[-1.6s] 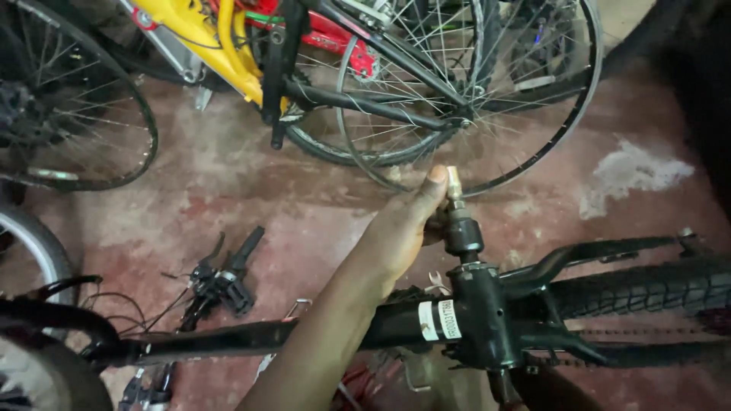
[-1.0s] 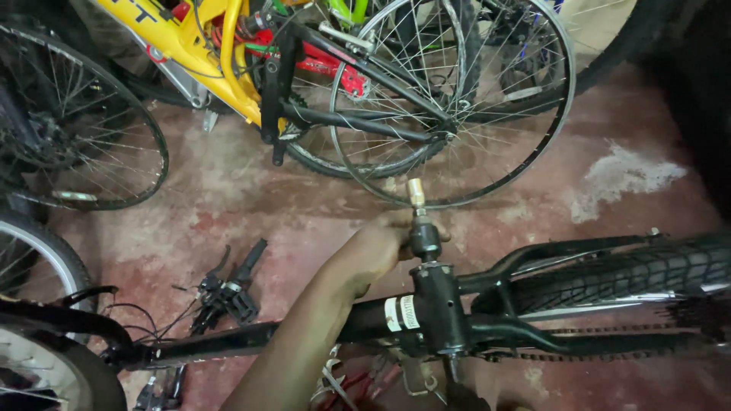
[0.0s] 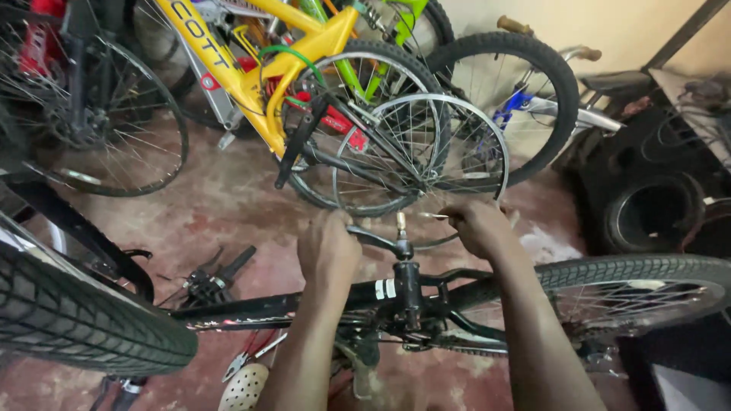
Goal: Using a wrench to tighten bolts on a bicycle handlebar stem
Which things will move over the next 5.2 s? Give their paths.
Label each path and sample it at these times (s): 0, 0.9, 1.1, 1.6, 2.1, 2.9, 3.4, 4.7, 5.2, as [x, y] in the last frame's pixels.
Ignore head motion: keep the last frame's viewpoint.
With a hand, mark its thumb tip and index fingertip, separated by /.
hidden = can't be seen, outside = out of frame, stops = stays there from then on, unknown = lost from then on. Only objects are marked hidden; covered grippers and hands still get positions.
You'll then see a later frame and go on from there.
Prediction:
black bicycle crank arm: [368, 236] [374, 226] [376, 226] [374, 223] [372, 228] [371, 234] [360, 203] [458, 330] [426, 317]
metal crank puller tool: [401, 226] [413, 216] [407, 216] [407, 216] [408, 218] [410, 218] [413, 183] [516, 287] [480, 288]
silver open-ended wrench: [445, 217] [438, 215] [444, 206] [484, 184] [426, 209] [426, 201] [444, 181] [554, 302] [494, 326]
left hand: [351, 238]/[350, 225] [366, 214]/[344, 201] [366, 211]/[343, 199] [365, 206]/[343, 195] [358, 211]/[343, 205] [378, 223]/[368, 230] [361, 187]/[356, 187] [460, 352]/[456, 342] [434, 346]/[441, 323]
right hand: [455, 223]/[444, 222] [430, 225]/[420, 226] [437, 208]/[430, 211] [456, 196]/[456, 192] [404, 203]/[402, 208] [405, 210]/[410, 206] [418, 175]/[422, 174] [511, 284]/[503, 275] [474, 323]/[475, 290]

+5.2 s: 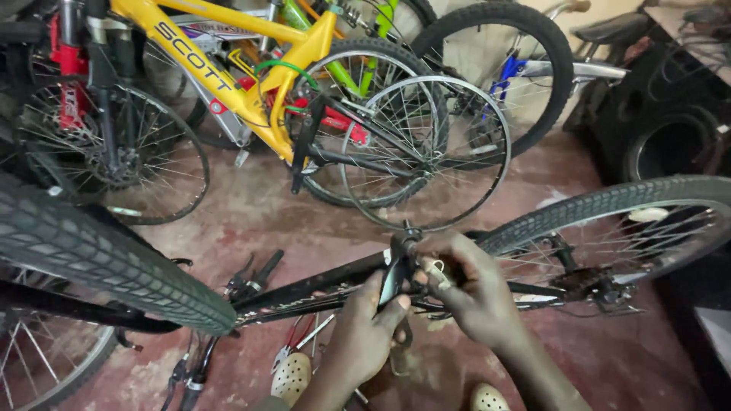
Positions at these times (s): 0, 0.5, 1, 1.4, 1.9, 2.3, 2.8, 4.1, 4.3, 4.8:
black bicycle crank arm: [393, 282] [373, 271] [393, 283] [399, 269] [395, 282] [395, 274] [394, 257] [402, 249] [396, 254] [400, 256]
metal crank puller tool: [425, 248] [401, 237] [408, 253] [428, 243] [422, 253] [417, 255] [421, 239] [432, 232] stops
silver open-ended wrench: [440, 277] [404, 324] [414, 304] [407, 300] [409, 308] [383, 320] [382, 284] [388, 284] [381, 282] [383, 281]
left hand: [401, 305]/[407, 286] [408, 308]/[397, 260] [411, 320]/[406, 292] [399, 318]/[392, 263] [422, 326]/[417, 290] [398, 291]/[412, 301] [398, 286]/[404, 275] [404, 283]/[409, 273] [400, 282]/[409, 298] [402, 281]/[412, 293]
right hand: [424, 278]/[422, 250] [452, 241]/[414, 255] [417, 259]/[417, 248] [437, 245]/[439, 250] [427, 263]/[421, 249] [429, 259]/[428, 254] [428, 248]/[431, 244] [434, 245]/[440, 242] [429, 237]/[436, 230] [433, 240]/[438, 244]

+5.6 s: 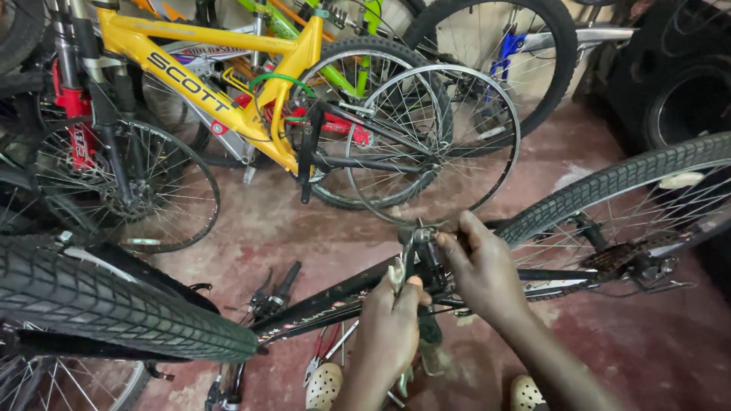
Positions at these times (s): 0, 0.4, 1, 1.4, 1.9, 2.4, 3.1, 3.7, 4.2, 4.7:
metal crank puller tool: [436, 235] [437, 232] [444, 229] [444, 229] [440, 229] [445, 227] [450, 229] [443, 223] [438, 223] [434, 226]
left hand: [410, 288]/[422, 293] [408, 279]/[423, 291] [413, 273]/[426, 296] [414, 273]/[427, 295] [416, 275]/[430, 295] [417, 275]/[429, 282] [421, 275]/[431, 284] [415, 271]/[423, 276] [410, 273]/[421, 281] [407, 276]/[415, 286]
right hand: [444, 242]/[449, 244] [445, 241]/[450, 242] [446, 240]/[449, 230] [447, 237]/[452, 232] [447, 229]/[461, 237] [446, 239]/[460, 240] [447, 233]/[459, 239] [450, 233]/[452, 224] [447, 225]/[449, 231] [442, 237]/[444, 237]

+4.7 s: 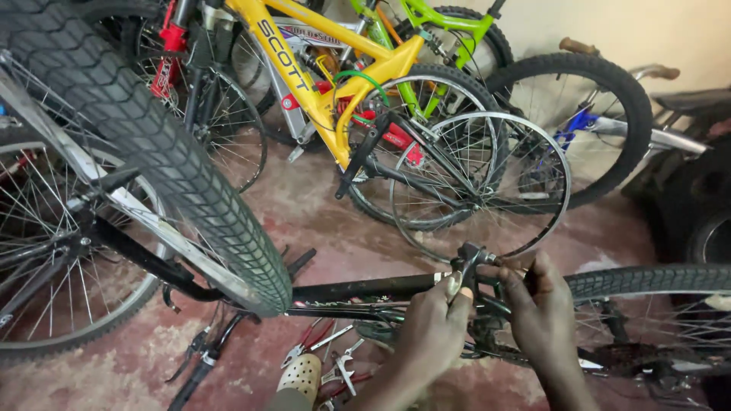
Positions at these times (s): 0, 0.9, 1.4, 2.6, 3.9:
metal crank puller tool: [500, 261] [500, 266] [505, 265] [518, 260] [500, 255]
left hand: [464, 298]/[468, 311] [463, 299]/[467, 304] [462, 297]/[468, 306] [470, 292]/[477, 299] [459, 295]/[469, 301]
right hand: [504, 275]/[507, 275] [502, 277]/[503, 273] [499, 272]/[503, 257] [514, 271]/[521, 259] [512, 265]/[519, 263]

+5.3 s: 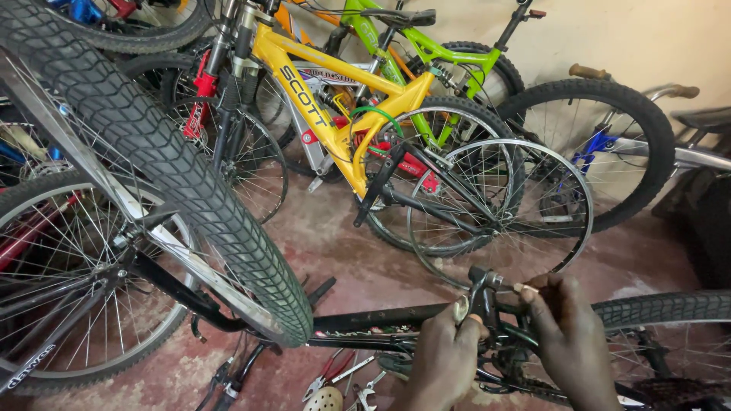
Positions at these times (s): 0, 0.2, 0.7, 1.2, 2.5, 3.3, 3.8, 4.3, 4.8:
left hand: [473, 327]/[480, 336] [472, 328]/[484, 335] [473, 327]/[484, 338] [474, 323]/[485, 338] [474, 321]/[487, 332] [476, 324]/[488, 298] [478, 322]/[488, 316] stops

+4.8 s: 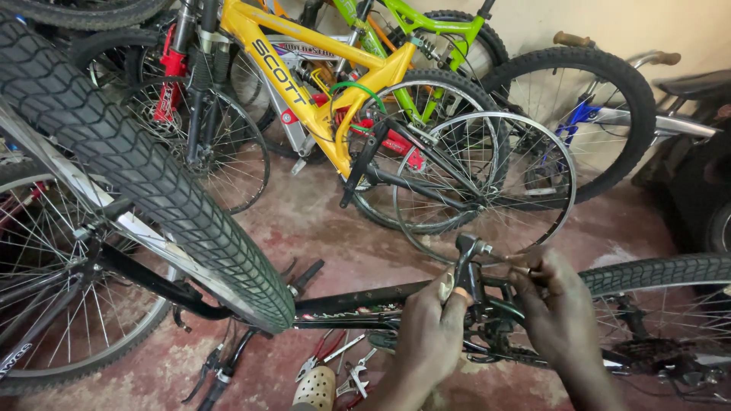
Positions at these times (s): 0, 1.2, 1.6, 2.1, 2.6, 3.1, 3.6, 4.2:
left hand: [457, 300]/[470, 296] [462, 296]/[474, 310] [463, 296]/[475, 311] [463, 296]/[478, 312] [466, 297]/[480, 279] [464, 297]/[480, 267] [465, 299]/[476, 271] [463, 299]/[479, 279]
right hand: [512, 280]/[514, 274] [509, 271]/[516, 265] [517, 268]/[519, 267] [516, 274]/[521, 273] [517, 275]/[524, 263] [520, 268]/[527, 258] [521, 272]/[525, 274] [516, 273]/[523, 265]

